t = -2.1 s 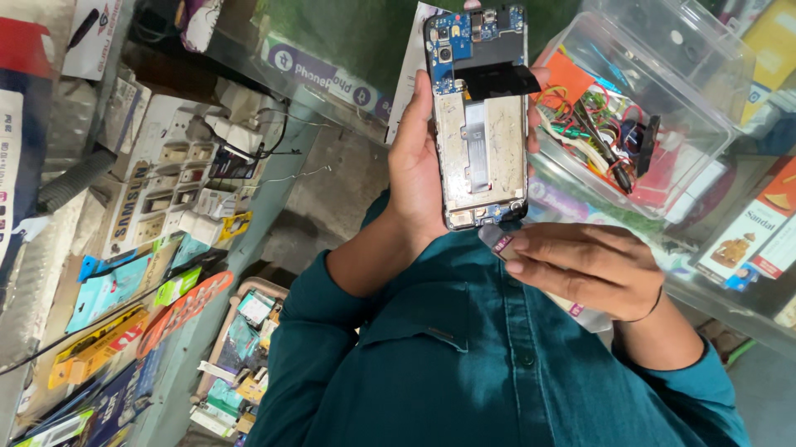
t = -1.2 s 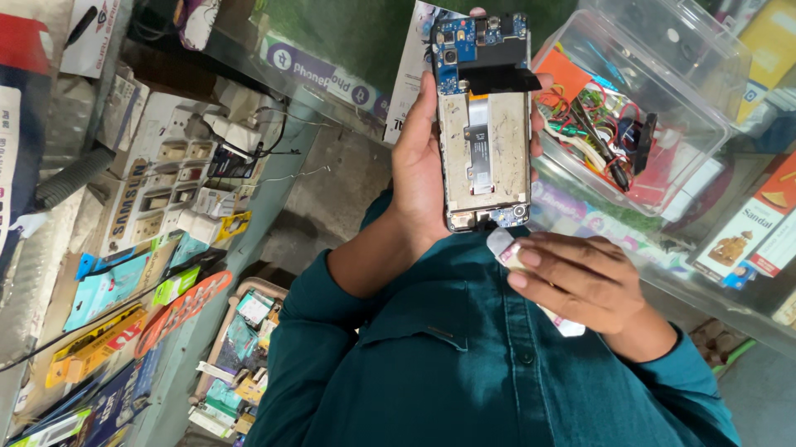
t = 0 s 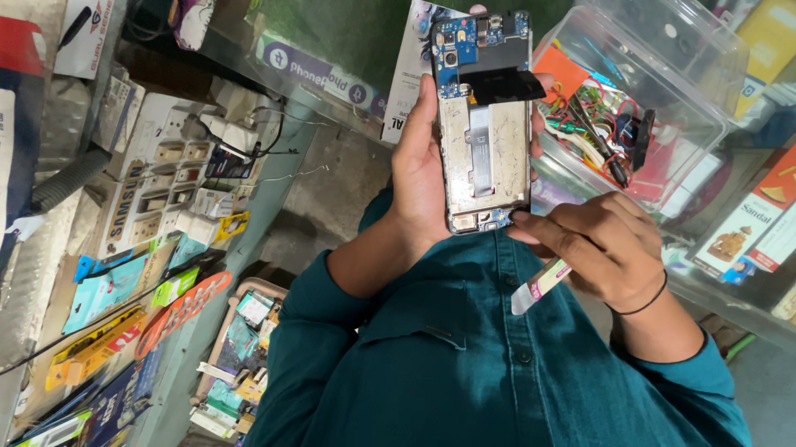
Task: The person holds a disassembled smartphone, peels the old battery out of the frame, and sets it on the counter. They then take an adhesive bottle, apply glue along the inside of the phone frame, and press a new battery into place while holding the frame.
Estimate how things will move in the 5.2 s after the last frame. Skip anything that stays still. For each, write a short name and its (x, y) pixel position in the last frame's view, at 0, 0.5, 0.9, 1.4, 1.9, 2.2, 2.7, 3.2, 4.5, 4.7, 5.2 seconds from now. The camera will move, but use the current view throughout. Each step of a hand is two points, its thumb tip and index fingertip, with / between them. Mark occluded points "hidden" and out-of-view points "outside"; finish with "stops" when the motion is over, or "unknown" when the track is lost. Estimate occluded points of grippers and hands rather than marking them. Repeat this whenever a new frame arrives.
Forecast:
disassembled smartphone frame: (483, 124) (491, 127) (493, 131) (480, 122) (474, 110) (474, 107) (484, 103) (481, 103) (461, 105) (457, 103) (455, 94)
flat metal pry tool: (547, 278) (513, 280) (518, 288) (592, 252) (575, 197) (581, 194) (597, 206) (591, 205) (581, 204) (580, 200) (583, 189)
left hand: (421, 76)/(528, 89) (429, 87)/(524, 103) (434, 88)/(529, 101) (411, 79)/(519, 83) (385, 90)/(507, 59) (376, 95)/(502, 49) (398, 90)/(502, 40) (393, 94)/(486, 53) (390, 107)/(477, 61) (391, 109)/(474, 67) (400, 113)/(482, 76)
right hand: (512, 237)/(521, 216) (492, 256)/(489, 228) (526, 249)/(498, 238) (514, 232)/(565, 200) (472, 225)/(564, 159) (480, 215)/(567, 152) (488, 214)/(584, 148) (488, 214)/(579, 148) (478, 220)/(568, 148) (478, 219)/(569, 144) (480, 213)/(572, 132)

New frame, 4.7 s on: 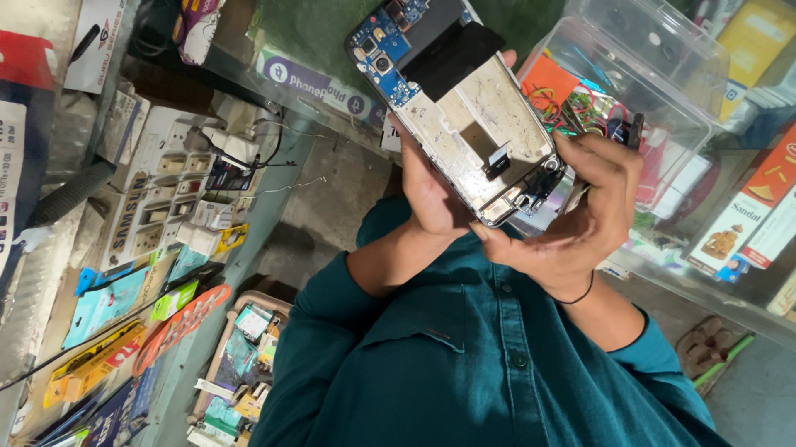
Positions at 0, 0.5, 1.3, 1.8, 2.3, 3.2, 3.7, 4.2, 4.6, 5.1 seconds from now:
disassembled smartphone frame: (454, 107) (452, 98) (638, 40) (653, 74) (612, 95) (602, 96) (570, 86) (517, 81) (433, 87) (402, 91)
flat metal pry tool: (577, 199) (580, 187) (736, 135) (725, 188) (691, 198) (679, 191) (655, 178) (612, 161) hidden hidden
phone display panel with flex cable: hidden hidden (391, 111) (424, 79) (382, 38) (404, 8) outside (311, 2) stops
yellow-edged phone battery: hidden hidden (461, 127) (461, 127) (461, 127) (421, 93) (409, 48) (415, 36) hidden hidden
white printed SK Royal card: (391, 134) (391, 134) (391, 134) (391, 134) (391, 134) (391, 58) (330, 53) (314, 60) stops
left hand: (389, 115)/(470, 72) (399, 118)/(477, 81) (375, 107)/(430, 81) (426, 70)/(427, 53) (385, 30)/(368, 8) (410, 46)/outside (420, 81)/(351, 31) (422, 90)/(387, 16) (367, 74)/(421, 43) (389, 74)/(391, 39)
right hand: (478, 220)/(565, 144) (479, 214)/(567, 133) (585, 162)/(711, 83) (609, 190)/(715, 146) (582, 199)/(680, 156) (577, 198)/(668, 154) (557, 186)/(649, 140) (516, 178)/(599, 122) (454, 178)/(517, 121) (462, 179)/(514, 101)

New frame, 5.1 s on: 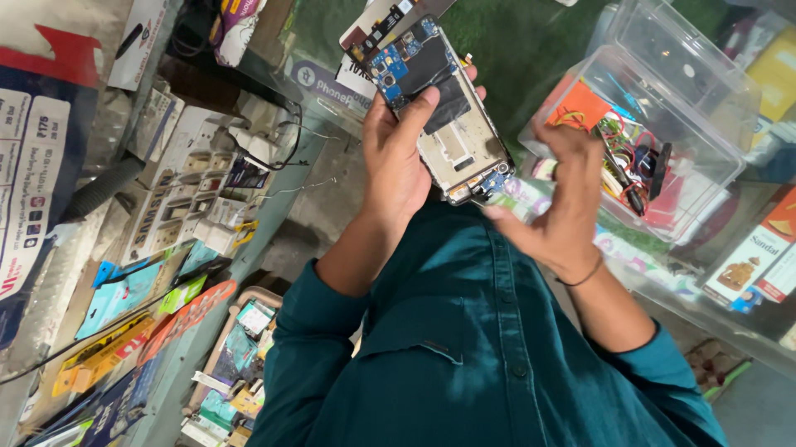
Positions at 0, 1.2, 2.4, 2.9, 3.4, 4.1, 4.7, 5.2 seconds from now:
disassembled smartphone frame: (440, 109) (422, 98) (434, 105) (433, 105) (430, 106) (441, 116) (478, 121) (476, 157)
left hand: (431, 93)/(434, 59) (421, 86)/(419, 54) (446, 101)/(443, 74) (443, 98)/(440, 71) (438, 100)/(437, 75) (406, 107)/(411, 67) (417, 130)/(415, 94) (432, 153)/(424, 110)
right hand: (494, 199)/(550, 127) (608, 146)/(622, 133) (499, 183)/(497, 185) (499, 191)/(504, 186) (496, 189)/(521, 174) (487, 175)/(498, 165) (496, 187)/(511, 183) (499, 210)/(510, 200)

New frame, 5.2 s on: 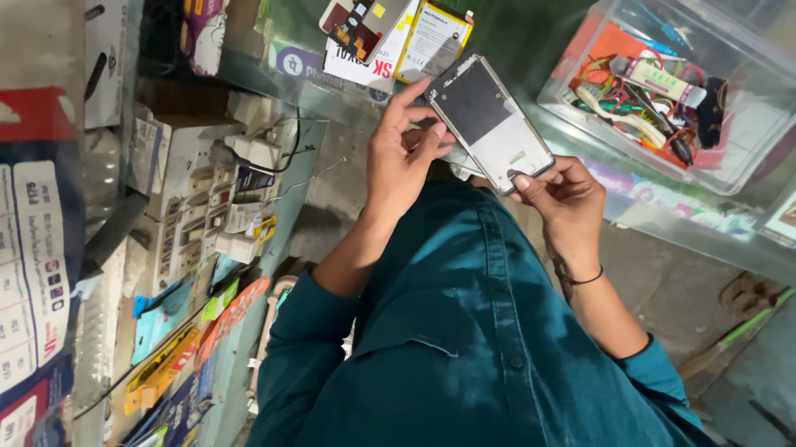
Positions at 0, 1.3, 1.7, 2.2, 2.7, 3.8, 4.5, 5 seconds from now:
disassembled smartphone frame: (490, 124) (509, 125) (513, 127) (528, 126) (556, 123) (553, 118) (525, 94) (526, 92)
clear plastic box of tools and wires: (668, 89) (668, 89) (668, 89) (726, 74) (773, 80) (747, 82) stops
left hand: (441, 128)/(425, 82) (458, 131)/(448, 92) (467, 139)/(453, 99) (498, 147)/(488, 105) (521, 155)/(501, 120) (506, 153)/(505, 69) (479, 132)/(463, 62) (479, 136)/(460, 67)
right hand: (522, 178)/(534, 165) (524, 192)/(574, 136) (550, 184)/(593, 142) (729, 168)/(735, 146) (764, 167)/outside (588, 167)/(665, 92) (567, 136)/(633, 63) (566, 128)/(632, 53)

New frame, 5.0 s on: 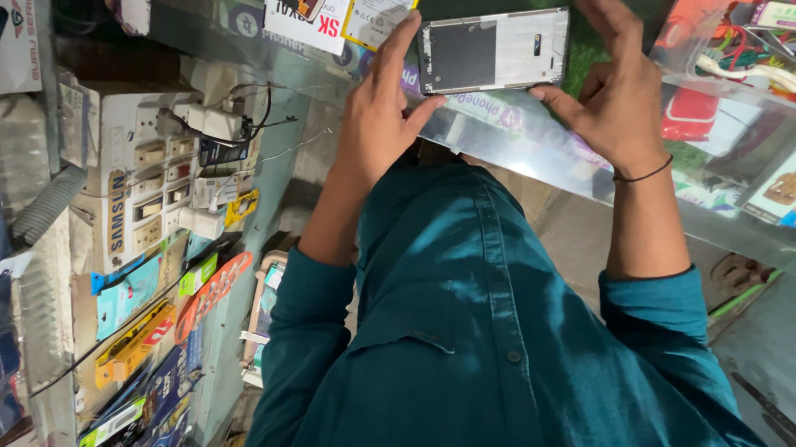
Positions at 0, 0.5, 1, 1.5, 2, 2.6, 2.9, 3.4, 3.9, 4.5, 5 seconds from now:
left hand: (442, 102)/(411, 22) (444, 102)/(411, 23) (442, 99)/(413, 26) (444, 100)/(413, 30) (435, 105)/(400, 47) (371, 173)/(381, 193) (400, 204)/(410, 209) (398, 186)/(399, 187) (408, 108)/(388, 96) (407, 59)/(391, 40) (420, 43)/(404, 19)
right hand: (536, 93)/(605, 4) (534, 91)/outside (536, 90)/(603, 5) (540, 91)/(609, 10) (542, 92)/(620, 19) (603, 71)/(600, 72) (582, 85)/(580, 93) (584, 85)/(577, 73) (567, 109)/(582, 70) (605, 89)/(621, 67) (610, 90)/(621, 78)

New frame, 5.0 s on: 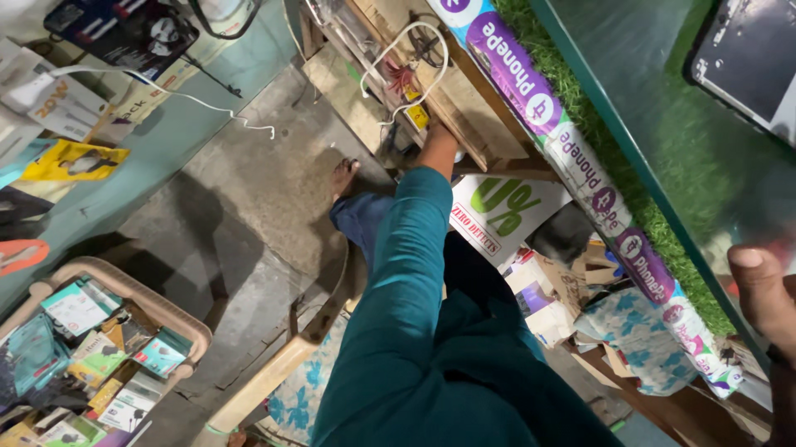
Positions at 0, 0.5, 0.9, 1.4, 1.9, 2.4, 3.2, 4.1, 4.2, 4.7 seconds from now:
black adhesive carton: hidden hidden hidden (439, 110) (403, 204) outside hidden outside outside outside
left hand: (473, 77)/(466, 42) (480, 82)/(477, 45) (476, 76)/(473, 34) (453, 83)/(424, 38) (380, 219)/(350, 178) (685, 295)/outside unknown
right hand: (716, 223)/(705, 216) (704, 221)/(685, 224) (709, 241)/(722, 244) (682, 235)/outside (692, 225)/outside outside outside outside outside outside

